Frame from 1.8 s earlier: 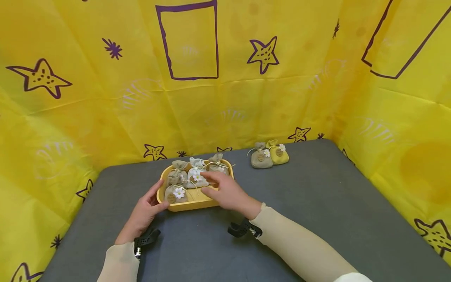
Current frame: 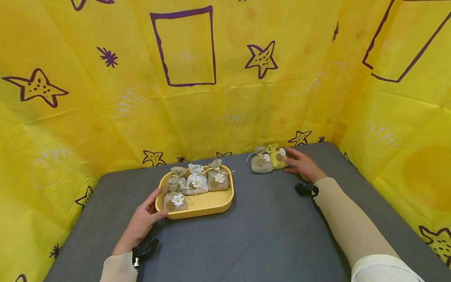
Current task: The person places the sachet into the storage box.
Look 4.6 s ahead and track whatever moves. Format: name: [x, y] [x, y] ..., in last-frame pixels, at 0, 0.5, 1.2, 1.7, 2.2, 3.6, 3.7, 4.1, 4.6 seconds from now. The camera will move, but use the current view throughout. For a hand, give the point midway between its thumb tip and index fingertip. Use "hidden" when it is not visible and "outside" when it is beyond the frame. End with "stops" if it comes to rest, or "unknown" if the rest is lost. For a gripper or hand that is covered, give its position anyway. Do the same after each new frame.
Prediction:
yellow sachet with white flower: [278, 158] [280, 161] [281, 161] [285, 164] [292, 181] [196, 194] stops
right hand: [283, 153] [281, 160] [278, 158] [282, 163] [288, 178] [190, 191] [193, 192] [194, 195] [191, 196]

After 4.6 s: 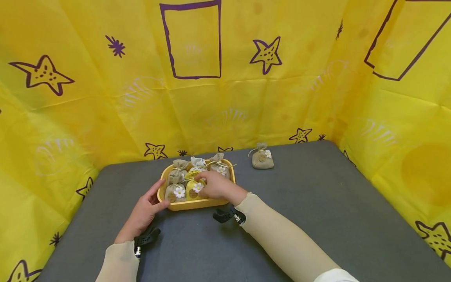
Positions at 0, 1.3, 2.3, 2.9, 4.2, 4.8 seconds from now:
beige burlap sachet with white flower: [262, 158] [262, 158] [262, 158] [262, 159] [267, 178] [269, 173]
right hand: [193, 189] [305, 165] [263, 154] [260, 161] [267, 181] [268, 174]

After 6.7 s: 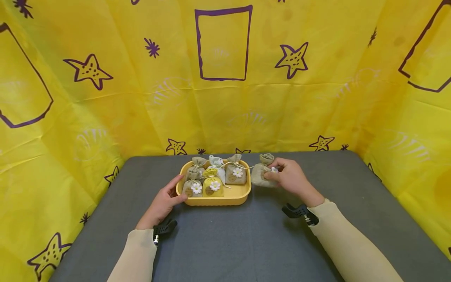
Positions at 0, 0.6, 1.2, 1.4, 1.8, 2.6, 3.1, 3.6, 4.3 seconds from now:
beige burlap sachet with white flower: [264, 173] [250, 170] [241, 172] [239, 172] [235, 175] [234, 176] [233, 183] stops
right hand: [263, 174] [250, 171] [243, 173] [241, 174] [237, 177] [235, 178] [235, 186] stops

